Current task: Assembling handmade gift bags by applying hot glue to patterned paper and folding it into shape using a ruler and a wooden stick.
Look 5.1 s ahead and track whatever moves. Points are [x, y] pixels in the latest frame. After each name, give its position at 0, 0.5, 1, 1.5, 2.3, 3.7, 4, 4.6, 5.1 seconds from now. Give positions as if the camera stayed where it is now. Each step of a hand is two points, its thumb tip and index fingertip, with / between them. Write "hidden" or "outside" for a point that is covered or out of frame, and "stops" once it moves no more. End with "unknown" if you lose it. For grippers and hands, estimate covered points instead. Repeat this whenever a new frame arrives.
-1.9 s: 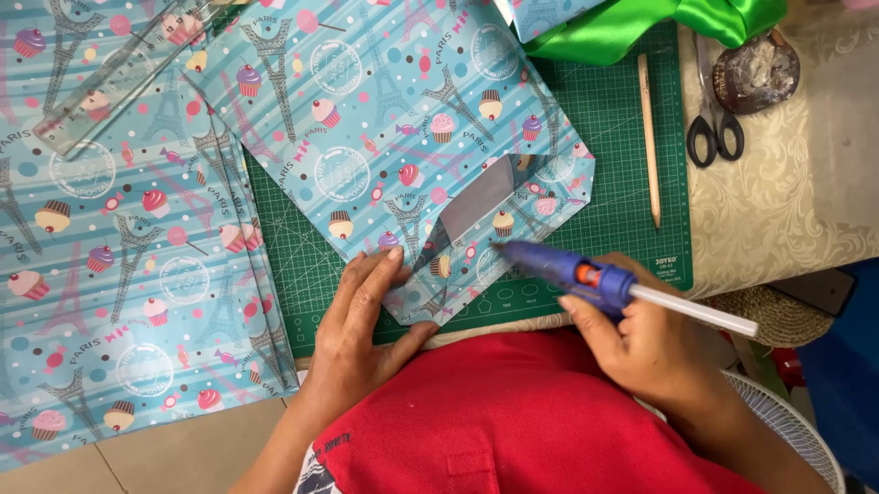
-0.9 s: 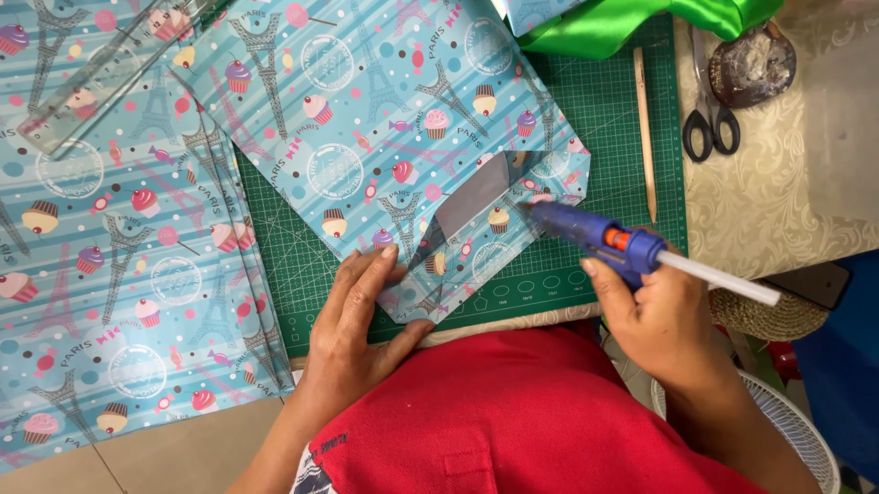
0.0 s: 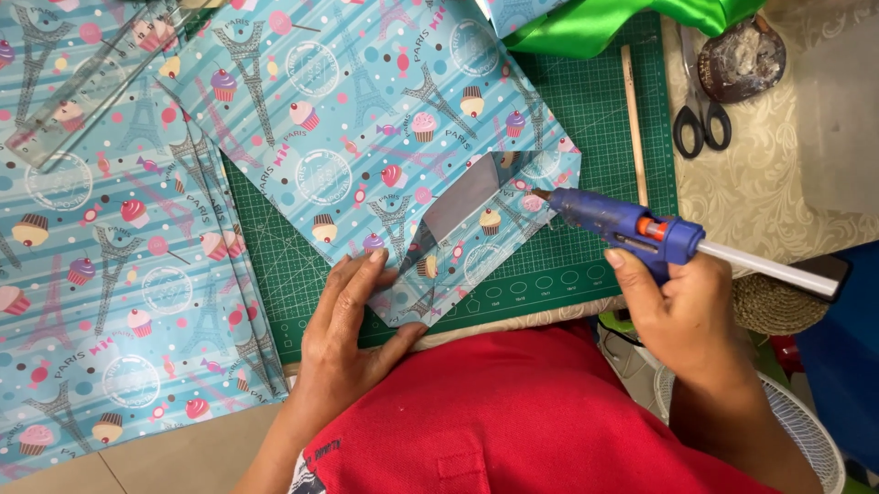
blue hot glue gun: [635, 231] [624, 248] [610, 228] [623, 250] [551, 295] [787, 180] [802, 84] [792, 107] [792, 107]
blue patterned paper gift bag: [372, 121] [373, 122] [374, 121] [372, 123] [367, 127] [376, 130] [374, 122] [356, 130] [353, 134]
left hand: [422, 319]/[378, 258] [421, 320]/[377, 260] [423, 320]/[379, 259] [421, 321]/[377, 259] [421, 320]/[377, 261] [443, 332]/[404, 246] [430, 324]/[414, 249] [380, 333]/[387, 242] [382, 329]/[405, 253]
right hand: [617, 257]/[632, 272] [610, 279]/[662, 322] [595, 258]/[626, 286] [610, 281]/[651, 319] [550, 319]/[557, 296] [746, 202]/[724, 209] [785, 108]/[776, 109] [607, 215]/[583, 173] [512, 211]/[467, 219]

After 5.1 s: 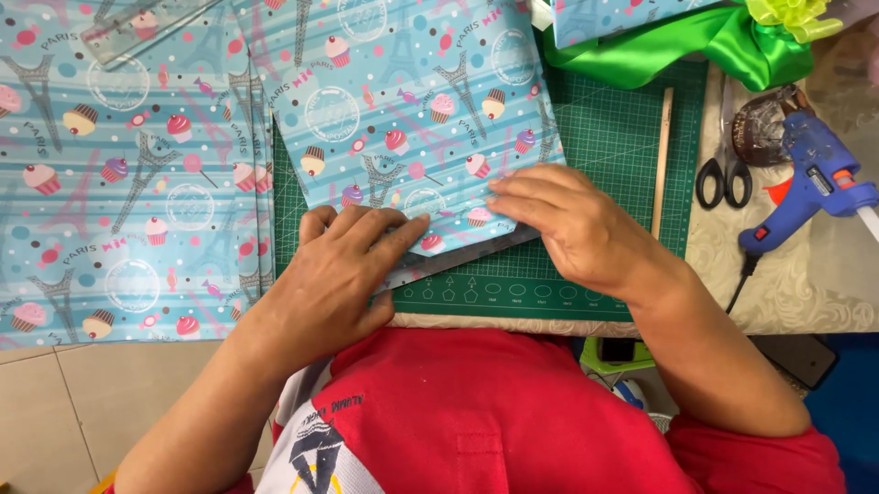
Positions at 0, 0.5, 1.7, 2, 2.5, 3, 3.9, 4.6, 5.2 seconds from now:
blue patterned paper gift bag: [405, 96] [408, 103] [410, 97] [413, 95] [409, 96] [408, 92] [416, 91] [403, 109] [419, 118]
wooden stick: [662, 165] [662, 165] [662, 165] [662, 165] [662, 165] [662, 165] [663, 176] [557, 229] [566, 197]
left hand: [383, 289]/[424, 221] [383, 294]/[427, 234] [408, 300]/[420, 268] [467, 317]/[438, 276] [478, 322]/[456, 265] [471, 325]/[434, 257] [424, 275]/[447, 255] [462, 263]/[479, 207] [506, 217]/[526, 155]
right hand: [535, 206]/[490, 202] [503, 272]/[481, 220] [510, 301]/[499, 246] [473, 310]/[465, 252] [495, 249]/[518, 193] [470, 261]/[474, 215] [674, 206]/[676, 187] [582, 255]/[563, 229] [592, 219]/[569, 205]

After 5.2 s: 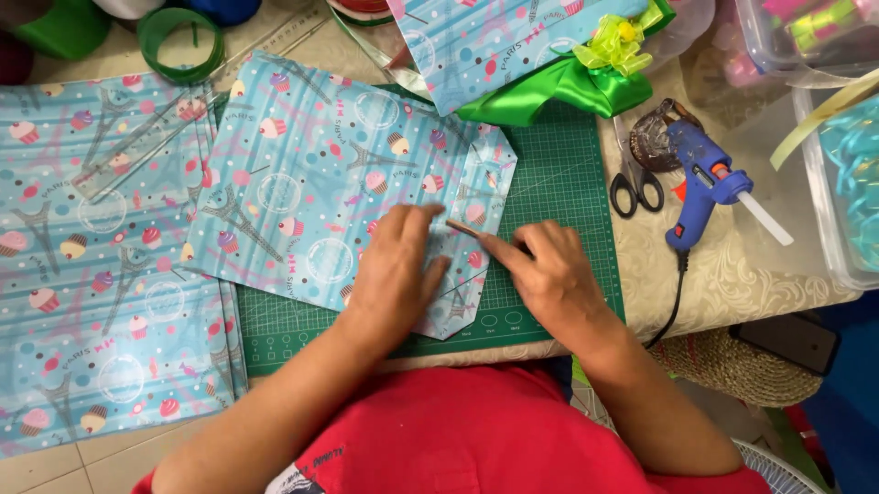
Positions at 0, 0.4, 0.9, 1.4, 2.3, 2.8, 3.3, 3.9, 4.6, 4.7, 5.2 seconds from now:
wooden stick: [481, 236] [476, 224] [475, 224] [474, 211] [475, 159] [483, 167] [479, 154] [490, 178] [475, 198] [465, 224] [485, 195]
left hand: [442, 262]/[441, 207] [477, 309]/[466, 273] [488, 334]/[462, 280] [488, 347]/[460, 279] [488, 358]/[455, 284] [483, 360]/[457, 286] [484, 358]/[459, 286] [479, 338]/[464, 264] stops
right hand: [508, 251]/[485, 242] [486, 229]/[473, 226] [491, 226]/[480, 228] [494, 221]/[475, 210] [502, 181]/[481, 167] [509, 200]/[491, 182] [501, 179]/[485, 163] [498, 177]/[470, 166] [486, 197]/[464, 202] [476, 220]/[457, 229] [498, 198]/[484, 197]

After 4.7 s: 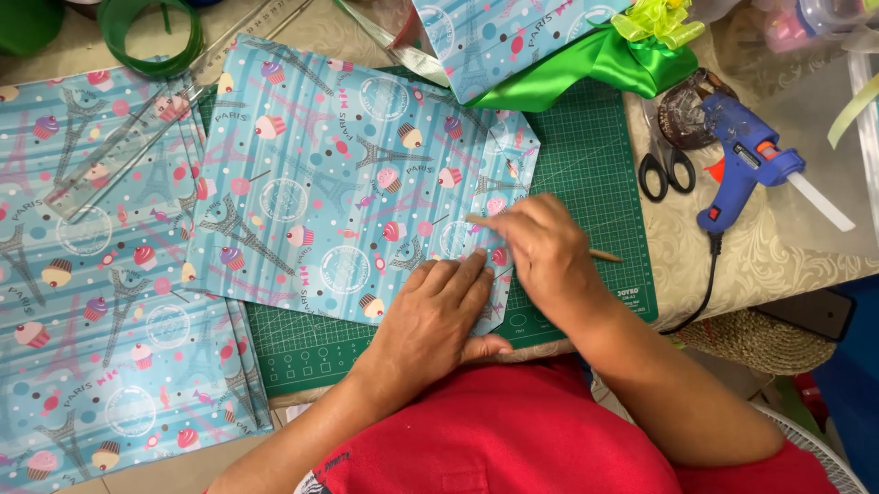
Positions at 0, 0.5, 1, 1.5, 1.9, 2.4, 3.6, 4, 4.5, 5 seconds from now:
blue patterned paper gift bag: [356, 184] [354, 185] [354, 186] [354, 194] [328, 162] [337, 178] [352, 183] [354, 184] stops
wooden stick: [492, 224] [507, 187] [494, 136] [500, 195] [493, 203] [578, 297] [478, 311] [476, 303] [467, 308] [499, 284]
left hand: [515, 353]/[491, 269] [514, 353]/[490, 271] [513, 361]/[487, 273] [493, 378]/[488, 292] [502, 156]/[508, 160] [486, 212]/[492, 173] [454, 290]/[489, 188] [456, 287]/[495, 195] [452, 289]/[498, 193] [459, 295]/[498, 185]
right hand: [504, 219]/[483, 229] [521, 191]/[506, 191] [512, 145]/[502, 146] [512, 194]/[495, 197] [498, 203]/[496, 210] [482, 281]/[476, 276] [491, 312]/[482, 307] [489, 316]/[483, 301] [476, 322]/[472, 308] [523, 299]/[503, 281]

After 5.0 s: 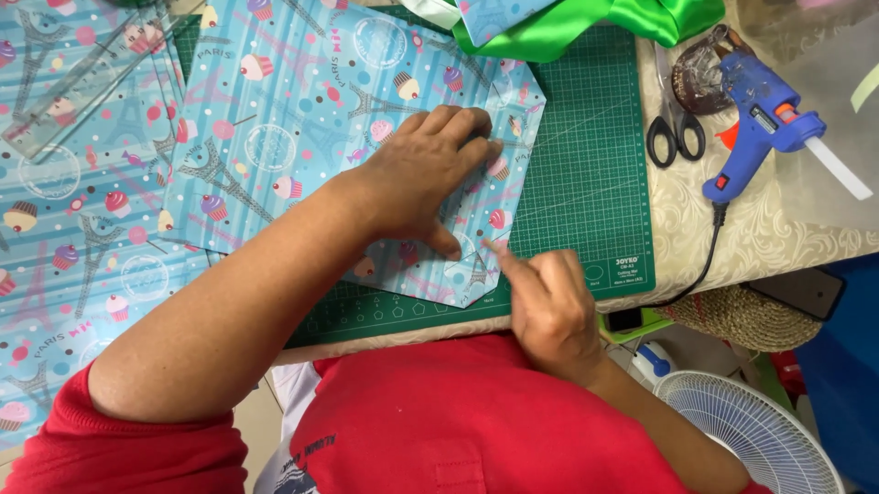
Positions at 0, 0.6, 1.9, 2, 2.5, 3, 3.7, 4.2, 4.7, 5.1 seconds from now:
blue patterned paper gift bag: [346, 144] [341, 137] [333, 204] [333, 205] [334, 203] [335, 201] [336, 202] stops
wooden stick: [492, 247] [590, 227] [567, 203] [564, 214] [519, 206] [511, 190] [498, 171] [486, 177] [461, 98] [479, 106]
left hand: [450, 260]/[495, 145] [490, 169]/[478, 123] [486, 294]/[499, 234] [489, 299]/[496, 234] [511, 322]/[492, 246] [516, 342]/[493, 246] [516, 345]/[493, 245] [513, 341]/[493, 246] [501, 331]/[492, 248] [496, 320]/[487, 256]
right hand: [515, 263]/[496, 244] [589, 238]/[593, 213] [585, 237]/[581, 215] [587, 236]/[578, 218] [528, 209]/[527, 211] [525, 198]/[523, 203] [505, 171]/[507, 177] [495, 174]/[497, 178] [471, 98]/[472, 104] [493, 106]/[495, 114]

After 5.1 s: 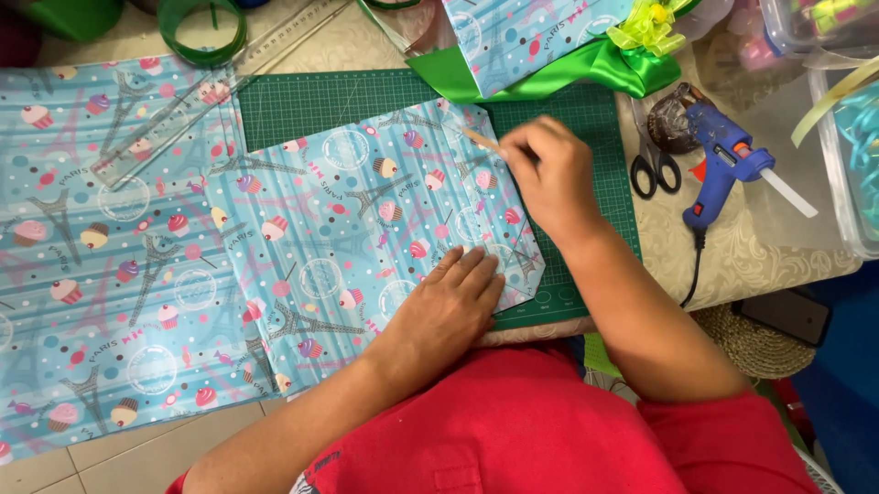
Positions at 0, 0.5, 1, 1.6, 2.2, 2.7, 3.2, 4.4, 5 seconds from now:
blue patterned paper gift bag: [368, 231] [365, 229] [374, 208] [400, 217] stops
wooden stick: [492, 147] [502, 172] [516, 286] [497, 229] [510, 128] [540, 115] [586, 147] stops
left hand: [509, 335]/[499, 277] [494, 315]/[489, 302] [484, 322]/[474, 325] [508, 319]/[505, 283] [535, 358]/[532, 275] [521, 352]/[527, 282] [284, 286]/[246, 228] [509, 255]/[536, 245] [499, 264]/[538, 246]
right hand: [503, 147]/[505, 153] [510, 174]/[512, 175] [519, 280]/[521, 289] [504, 224]/[505, 229] [524, 131]/[529, 141] [557, 119]/[552, 126] [551, 258]/[563, 224] [550, 253]/[554, 256] [567, 237]/[566, 242]

